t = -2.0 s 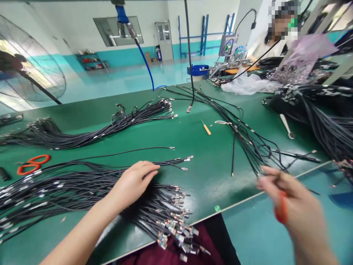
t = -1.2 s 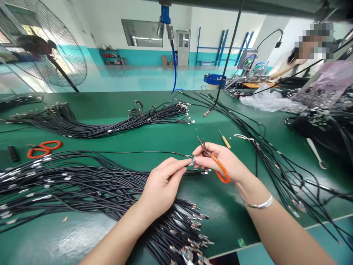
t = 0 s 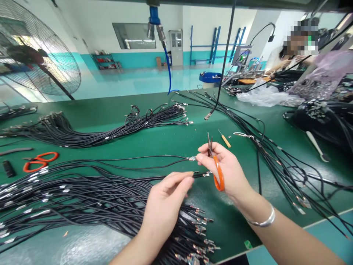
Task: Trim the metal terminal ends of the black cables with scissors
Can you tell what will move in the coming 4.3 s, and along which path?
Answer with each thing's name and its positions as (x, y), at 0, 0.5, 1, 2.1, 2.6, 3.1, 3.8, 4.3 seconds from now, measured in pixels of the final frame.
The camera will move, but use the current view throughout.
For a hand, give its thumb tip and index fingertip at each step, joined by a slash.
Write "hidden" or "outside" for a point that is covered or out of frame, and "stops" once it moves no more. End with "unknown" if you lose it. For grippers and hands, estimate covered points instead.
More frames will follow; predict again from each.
orange-handled scissors: (216, 166) (217, 242) outside outside outside outside outside outside
black cable with metal terminal: (182, 160) (184, 200) (173, 227) (169, 236) (170, 235) (172, 237) (174, 237) (178, 235)
left hand: (191, 178)/(192, 176) (191, 213)/(190, 213) (180, 246)/(180, 249) (174, 256)/(173, 261) (176, 257)/(176, 262) (176, 257)/(177, 262) (179, 259)/(180, 261) (184, 253)/(181, 252)
right hand: (197, 158)/(200, 153) (196, 214)/(199, 210) outside/(193, 247) outside/(194, 258) outside outside outside outside

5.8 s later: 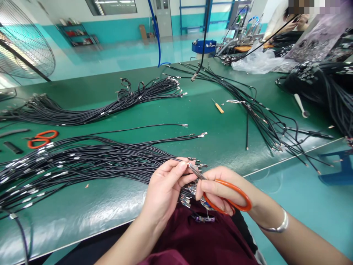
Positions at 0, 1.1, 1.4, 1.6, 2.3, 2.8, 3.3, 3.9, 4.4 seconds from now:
orange-handled scissors: (220, 191) (215, 146) (204, 112) (196, 114) (197, 117) (197, 117) (199, 114) (202, 181) (204, 197)
black cable with metal terminal: (181, 161) (186, 142) (175, 116) (173, 119) (175, 120) (175, 122) (173, 120) (174, 163) (166, 180)
left hand: (187, 163)/(187, 165) (189, 147)/(192, 146) (179, 127)/(180, 117) (177, 123)/(181, 117) (176, 129)/(179, 121) (174, 129)/(174, 123) (170, 129)/(167, 124) (179, 168)/(179, 167) (173, 187)/(174, 193)
right hand: (199, 184)/(198, 202) (196, 140)/(199, 133) (182, 113)/(184, 107) (176, 114)/(179, 110) (178, 116)/(181, 112) (179, 115)/(181, 111) (180, 116)/(182, 110) (184, 173)/(184, 164) (188, 197)/(196, 190)

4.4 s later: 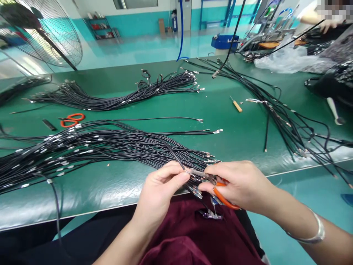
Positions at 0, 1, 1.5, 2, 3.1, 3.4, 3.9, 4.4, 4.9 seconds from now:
orange-handled scissors: (218, 188) (218, 195) (222, 192) (222, 193) (232, 114) (225, 110) stops
black cable with metal terminal: (183, 166) (183, 170) (185, 168) (188, 168) (201, 110) (201, 114) stops
left hand: (189, 174)/(190, 179) (190, 178)/(192, 183) (192, 177)/(192, 181) (194, 177)/(195, 179) (200, 120)/(202, 113) (202, 120)/(205, 115) (203, 122)/(206, 118) (203, 122)/(207, 116) (201, 120)/(203, 115)
right hand: (202, 186)/(210, 181) (201, 190)/(208, 187) (203, 190)/(209, 187) (205, 189)/(211, 188) (209, 114)/(210, 109) (206, 110)/(207, 105) stops

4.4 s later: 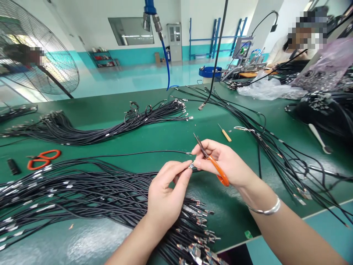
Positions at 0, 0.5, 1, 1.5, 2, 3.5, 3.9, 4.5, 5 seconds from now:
orange-handled scissors: (215, 163) (214, 163) (218, 144) (213, 137) (218, 146) (208, 157) stops
black cable with metal terminal: (190, 166) (189, 166) (196, 214) hidden hidden hidden hidden hidden hidden
black cable with metal terminal: (202, 170) (202, 170) (202, 170) (200, 167) (197, 157) (193, 162) stops
left hand: (191, 172)/(194, 165) (188, 170)/(191, 163) (194, 226)/(207, 229) (198, 169)/(198, 172) (195, 163)/(200, 159) (193, 165)/(194, 165) (189, 164)/(191, 174) (191, 166)/(192, 163) (191, 166)/(192, 165)
right hand: (193, 163)/(194, 155) (193, 163)/(194, 155) (206, 145)/(207, 132) (211, 137)/(208, 127) (208, 146)/(207, 132) (197, 156)/(196, 144) stops

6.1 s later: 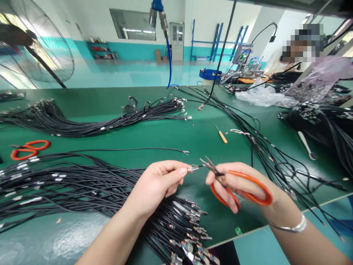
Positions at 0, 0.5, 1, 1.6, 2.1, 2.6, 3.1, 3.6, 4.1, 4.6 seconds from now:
orange-handled scissors: (234, 185) (253, 230) (250, 234) (247, 230) (239, 218) outside outside outside stops
black cable with metal terminal: (190, 169) (200, 197) (200, 200) (199, 199) (205, 211) (204, 250) (196, 259) (195, 264) (193, 263) (191, 260)
left hand: (190, 170)/(193, 171) (201, 195)/(205, 203) (199, 199)/(204, 207) (198, 199)/(201, 208) (200, 209)/(203, 212) outside outside outside outside outside
right hand: (222, 176)/(208, 181) (226, 229)/(223, 240) (223, 230)/(220, 241) (222, 233)/(220, 238) (209, 217)/(213, 202) (213, 247)/(220, 231) outside outside outside outside

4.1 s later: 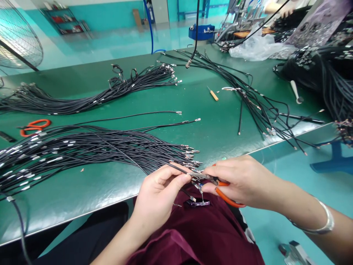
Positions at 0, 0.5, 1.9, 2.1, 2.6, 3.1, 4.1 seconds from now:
left hand: (188, 175)/(193, 178) (189, 176)/(192, 179) (189, 172)/(195, 175) (189, 172)/(194, 175) stops

